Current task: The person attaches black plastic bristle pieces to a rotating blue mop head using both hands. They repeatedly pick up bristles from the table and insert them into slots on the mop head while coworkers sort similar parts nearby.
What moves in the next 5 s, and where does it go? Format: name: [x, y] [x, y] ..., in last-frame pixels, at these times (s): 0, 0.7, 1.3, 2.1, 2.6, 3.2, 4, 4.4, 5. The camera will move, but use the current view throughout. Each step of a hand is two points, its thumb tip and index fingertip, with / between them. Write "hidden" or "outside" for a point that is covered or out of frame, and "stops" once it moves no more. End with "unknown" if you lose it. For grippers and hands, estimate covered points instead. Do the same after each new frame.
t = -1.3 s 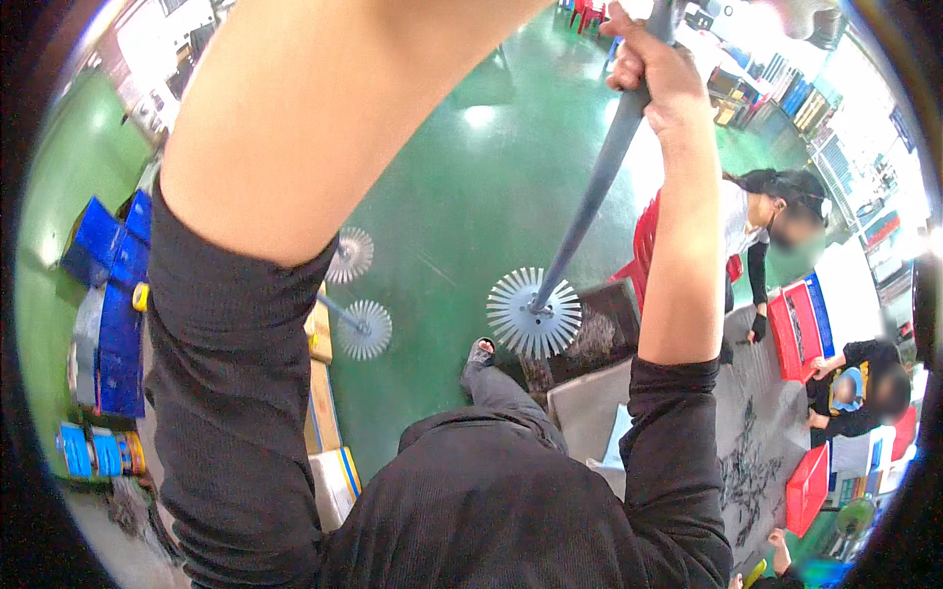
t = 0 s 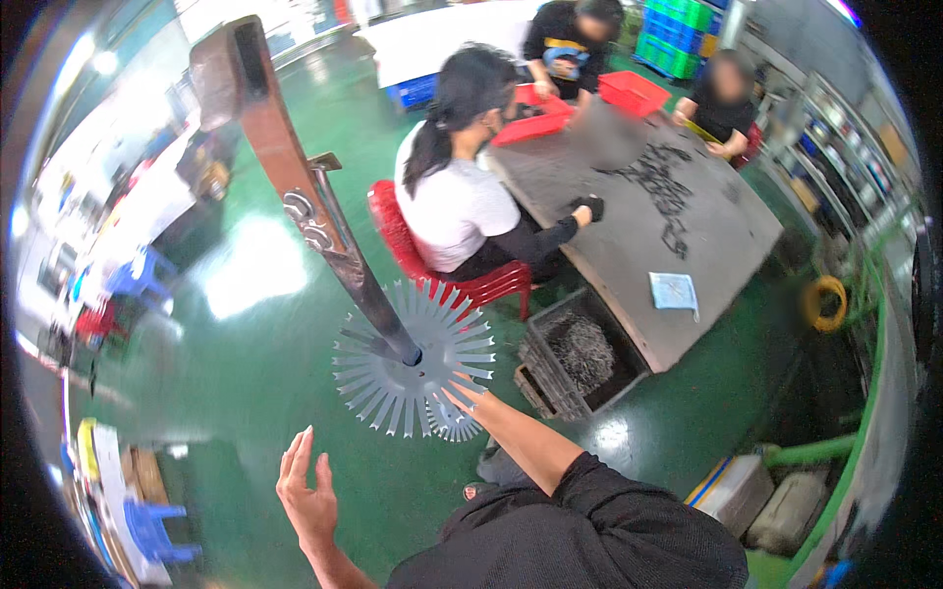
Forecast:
metal rack pole with slotted discs: [411, 356] [463, 346] [481, 409] [471, 423] [441, 425] [418, 437] [373, 479] [388, 480] [337, 481]
metal rack pole with slotted discs: outside outside outside outside [629, 567] [449, 510] [454, 542] [460, 568] [414, 575]
left hand: [324, 460]/[310, 429] [462, 359]/[506, 324] [503, 397]/[487, 401] [501, 421]/[494, 425] [477, 437]/[516, 412] [434, 461]/[491, 403] [405, 483]/[436, 457] [419, 476]/[443, 447] [364, 470]/[385, 447]
right hand: [422, 392]/[424, 371] [461, 369]/[477, 348] [618, 538]/[644, 540] unknown

